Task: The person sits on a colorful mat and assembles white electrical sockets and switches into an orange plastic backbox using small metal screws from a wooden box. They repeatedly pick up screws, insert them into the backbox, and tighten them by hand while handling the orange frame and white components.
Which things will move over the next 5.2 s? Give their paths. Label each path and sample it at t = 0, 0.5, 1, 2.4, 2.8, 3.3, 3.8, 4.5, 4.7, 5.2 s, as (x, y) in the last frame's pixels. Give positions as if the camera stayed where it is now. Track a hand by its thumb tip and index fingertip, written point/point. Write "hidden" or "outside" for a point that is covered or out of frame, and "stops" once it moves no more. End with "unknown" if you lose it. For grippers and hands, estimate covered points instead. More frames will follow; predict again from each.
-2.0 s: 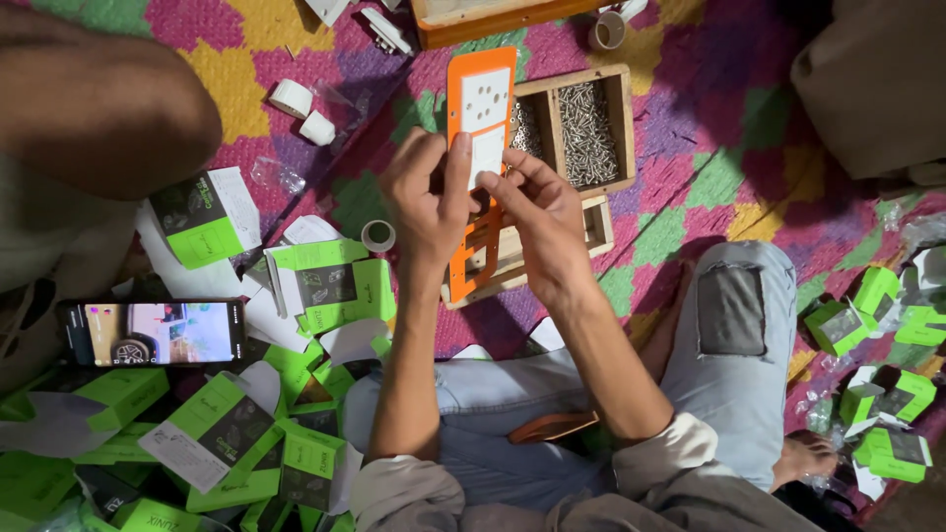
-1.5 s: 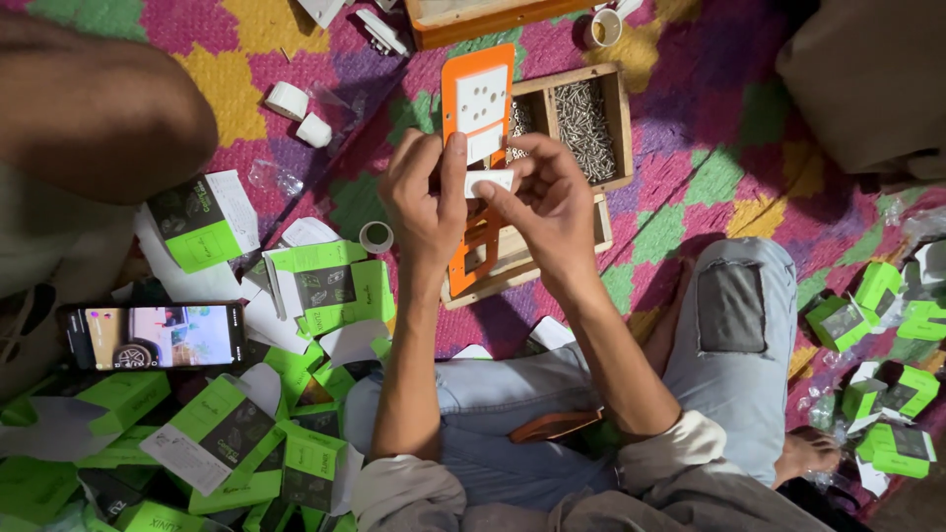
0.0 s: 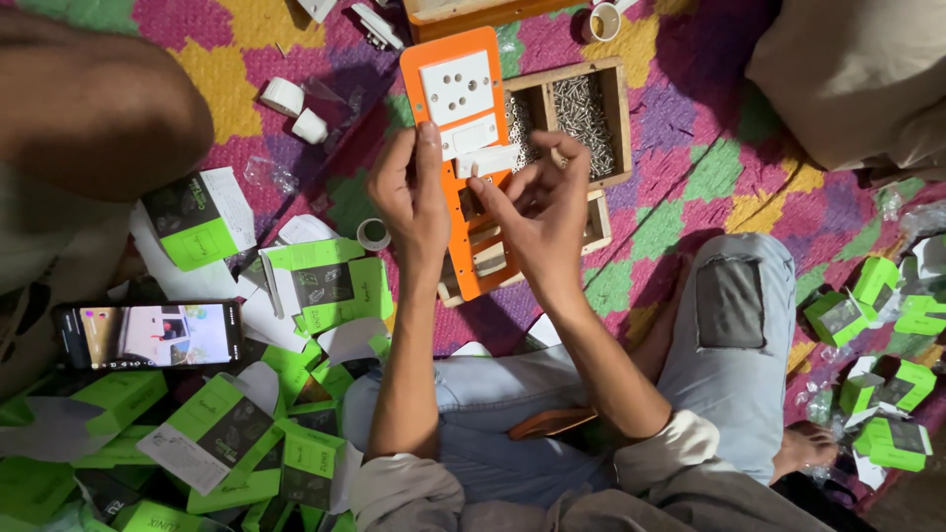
orange switchboard plate: (464, 166) (457, 165) (455, 161) (453, 168) (446, 165) (456, 166) (467, 166) (598, 191) (644, 249) (683, 194)
white rocker switch: (488, 160) (462, 162) (459, 150) (459, 160) (451, 162) (461, 163) (469, 163) (589, 166) (616, 229) (602, 208)
small metal screw: hidden hidden hidden (575, 150) (549, 168) (491, 161) (495, 163) hidden hidden hidden
left hand: (426, 129)/(436, 148) (412, 126)/(427, 109) (467, 140)/(434, 99) (470, 153)/(431, 106) (462, 153)/(419, 102) (476, 154)/(439, 107) (483, 158)/(450, 111) (596, 265)/(600, 157) (614, 298)/(635, 206) (616, 277)/(607, 210)
right hand: (480, 184)/(529, 142) (492, 170)/(497, 154) (565, 136)/(564, 116) (582, 144)/(593, 142) (563, 168)/(564, 157) (504, 164)/(510, 147) (494, 159)/(519, 136) (630, 180)/(603, 160) (671, 233)/(643, 214) (722, 200)/(701, 195)

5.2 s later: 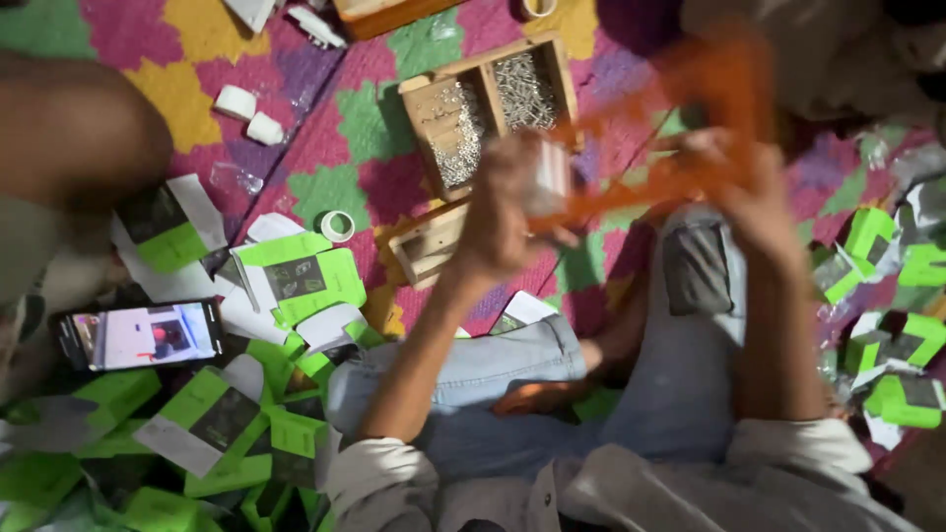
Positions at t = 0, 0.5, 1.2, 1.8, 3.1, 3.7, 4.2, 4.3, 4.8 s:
orange switchboard plate: (628, 155) (279, 100) (306, 93) (367, 84) (401, 82) (404, 79) (408, 82) (401, 83) (384, 81)
white rocker switch: (553, 177) (299, 102) (315, 97) (377, 96) (412, 101) (414, 102) (417, 103) (410, 103) (394, 102)
small metal nut: hidden hidden (514, 131) (450, 133) (431, 86) (435, 91) (443, 93) (428, 88) (419, 89)
left hand: (568, 242)/(554, 178) (256, 154)/(303, 85) (276, 145)/(322, 85) (324, 126)/(390, 79) (358, 120)/(419, 88) (360, 119)/(420, 89) (358, 119)/(423, 90) (350, 120)/(414, 89) (334, 120)/(398, 84)
right hand: (671, 158)/(653, 156) (464, 165)/(449, 159) (520, 136)/(519, 128) (464, 142)/(463, 131) (439, 95)/(439, 74) (434, 99)/(444, 76) (456, 125)/(456, 71) (444, 163)/(435, 77) (428, 181)/(435, 101)

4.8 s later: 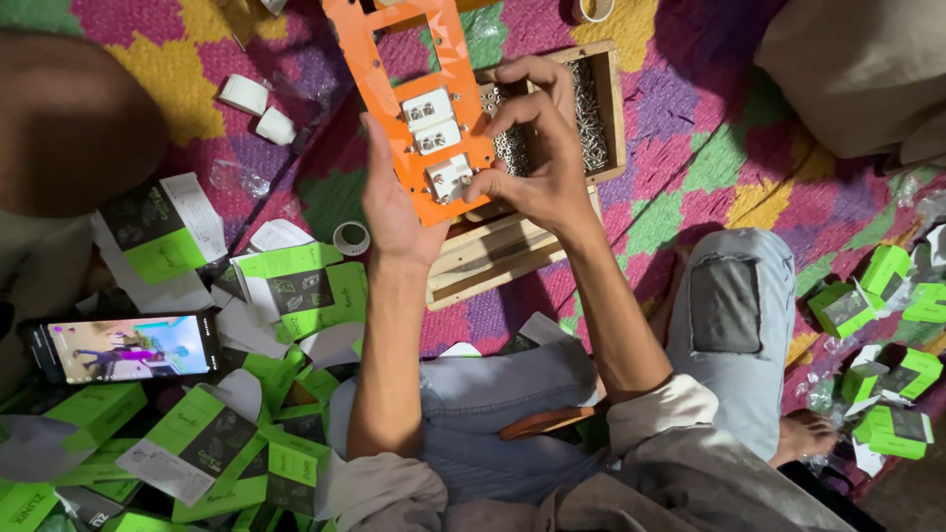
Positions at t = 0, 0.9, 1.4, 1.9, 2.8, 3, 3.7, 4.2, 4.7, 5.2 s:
orange switchboard plate: (418, 86) (417, 85) (415, 86) (413, 86) (399, 88) (378, 80) (381, 87) (390, 80) (439, 89) (446, 93)
white rocker switch: (427, 109) (427, 111) (425, 110) (423, 111) (416, 113) (396, 101) (398, 103) (408, 104) (447, 118) (454, 122)
left hand: (358, 127)/(432, 89) (356, 126)/(430, 87) (354, 125)/(428, 87) (351, 127)/(427, 85) (419, 119)/(398, 79) (396, 112)/(373, 80) (400, 111)/(387, 89) (409, 111)/(393, 86) (458, 130)/(441, 101) (463, 128)/(450, 97)
right hand: (459, 202)/(474, 114) (456, 210)/(476, 103) (455, 209)/(475, 102) (453, 208)/(471, 111) (484, 150)/(466, 113) (493, 151)/(487, 130) (508, 165)/(492, 151) (510, 164)/(507, 150) (498, 125)/(505, 121) (504, 116)/(507, 113)

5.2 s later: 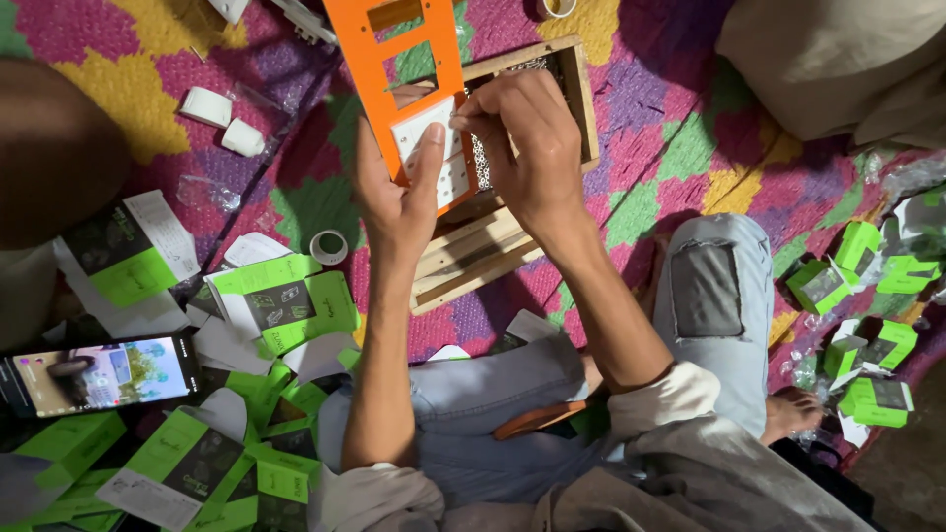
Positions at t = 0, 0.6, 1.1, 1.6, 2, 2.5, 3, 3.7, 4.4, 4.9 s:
orange switchboard plate: (414, 95) (426, 96) (451, 86) (488, 131) (502, 162) (381, 90) (355, 112) (396, 123) (384, 122) (388, 121)
white rocker switch: (424, 123) (436, 128) (468, 109) (516, 145) (526, 165) (386, 107) (360, 109) (399, 115) (388, 114) (391, 111)
left hand: (434, 129)/(418, 98) (443, 136)/(429, 105) (513, 175)/(425, 87) (533, 210)/(529, 114) (546, 223)/(536, 134) (383, 132)/(379, 94) (285, 115)/(372, 71) (322, 111)/(424, 79) (311, 114)/(405, 74) (316, 111)/(410, 72)
right hand: (474, 114)/(476, 111) (456, 122)/(481, 96) (525, 127)/(516, 111) (579, 117)/(570, 104) (586, 125)/(569, 108) (553, 128)/(550, 94) (550, 133)/(544, 118) (545, 123)/(549, 113) (483, 147)/(467, 131) (489, 149)/(483, 135)

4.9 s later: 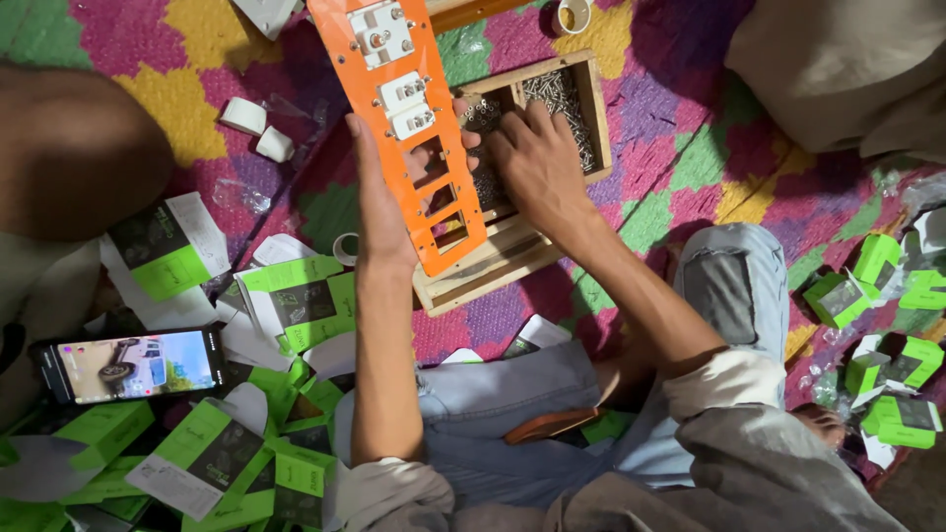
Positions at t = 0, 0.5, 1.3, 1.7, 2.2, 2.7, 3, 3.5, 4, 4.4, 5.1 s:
orange switchboard plate: (409, 130) (428, 133) (432, 139) (429, 137) (430, 138) (429, 138) (426, 137) (424, 139) (419, 140) stops
white rocker switch: (412, 121) (429, 127) (435, 131) (433, 130) (433, 131) (431, 131) (429, 131) (428, 133) (423, 134) stops
small metal nut: hidden (488, 124) (458, 122) (458, 122) (457, 123) (456, 119) (455, 121) (456, 124) (451, 124) stops
left hand: (344, 120)/(431, 86) (364, 123)/(435, 92) (369, 125)/(442, 98) (366, 127)/(437, 97) (366, 127)/(437, 97) (365, 126)/(438, 96) (362, 126)/(435, 93) (356, 129)/(442, 101) (350, 131)/(437, 106) (346, 133)/(434, 107) (341, 134)/(429, 107)
right hand: (504, 159)/(498, 146) (493, 133)/(500, 123) (463, 129)/(465, 108) (463, 127)/(469, 111) (461, 127)/(471, 116) (460, 124)/(468, 108) (456, 124)/(467, 108) (448, 146)/(471, 124) (445, 183)/(466, 135) (448, 181)/(476, 127) (441, 181)/(470, 128)

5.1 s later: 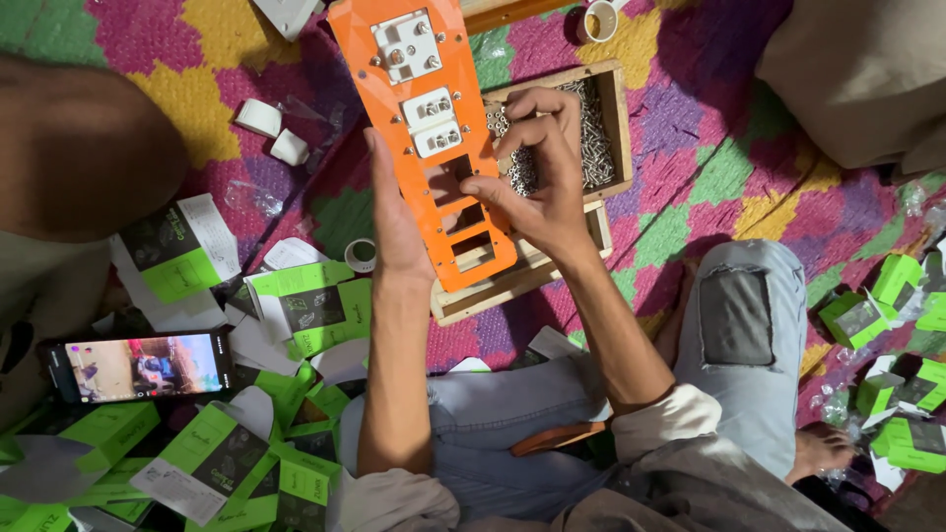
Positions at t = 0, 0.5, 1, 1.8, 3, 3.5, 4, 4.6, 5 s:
orange switchboard plate: (433, 143) (432, 142) (432, 142) (443, 137) (389, 287) (420, 347) (408, 356) stops
white rocker switch: (438, 139) (436, 140) (437, 139) (440, 119) (388, 281) (423, 341) stops
left hand: (359, 138)/(450, 111) (359, 140)/(449, 111) (362, 145)/(442, 118) (376, 112)/(473, 100) (413, 293)/(355, 269) (431, 385)/(386, 384) (453, 388)/(408, 388) (516, 410)/(502, 409) (525, 411)/(510, 408)
right hand: (459, 189)/(491, 136) (458, 188)/(487, 135) (461, 191)/(489, 138) (516, 161)/(525, 150) (709, 371)/(719, 353) unknown

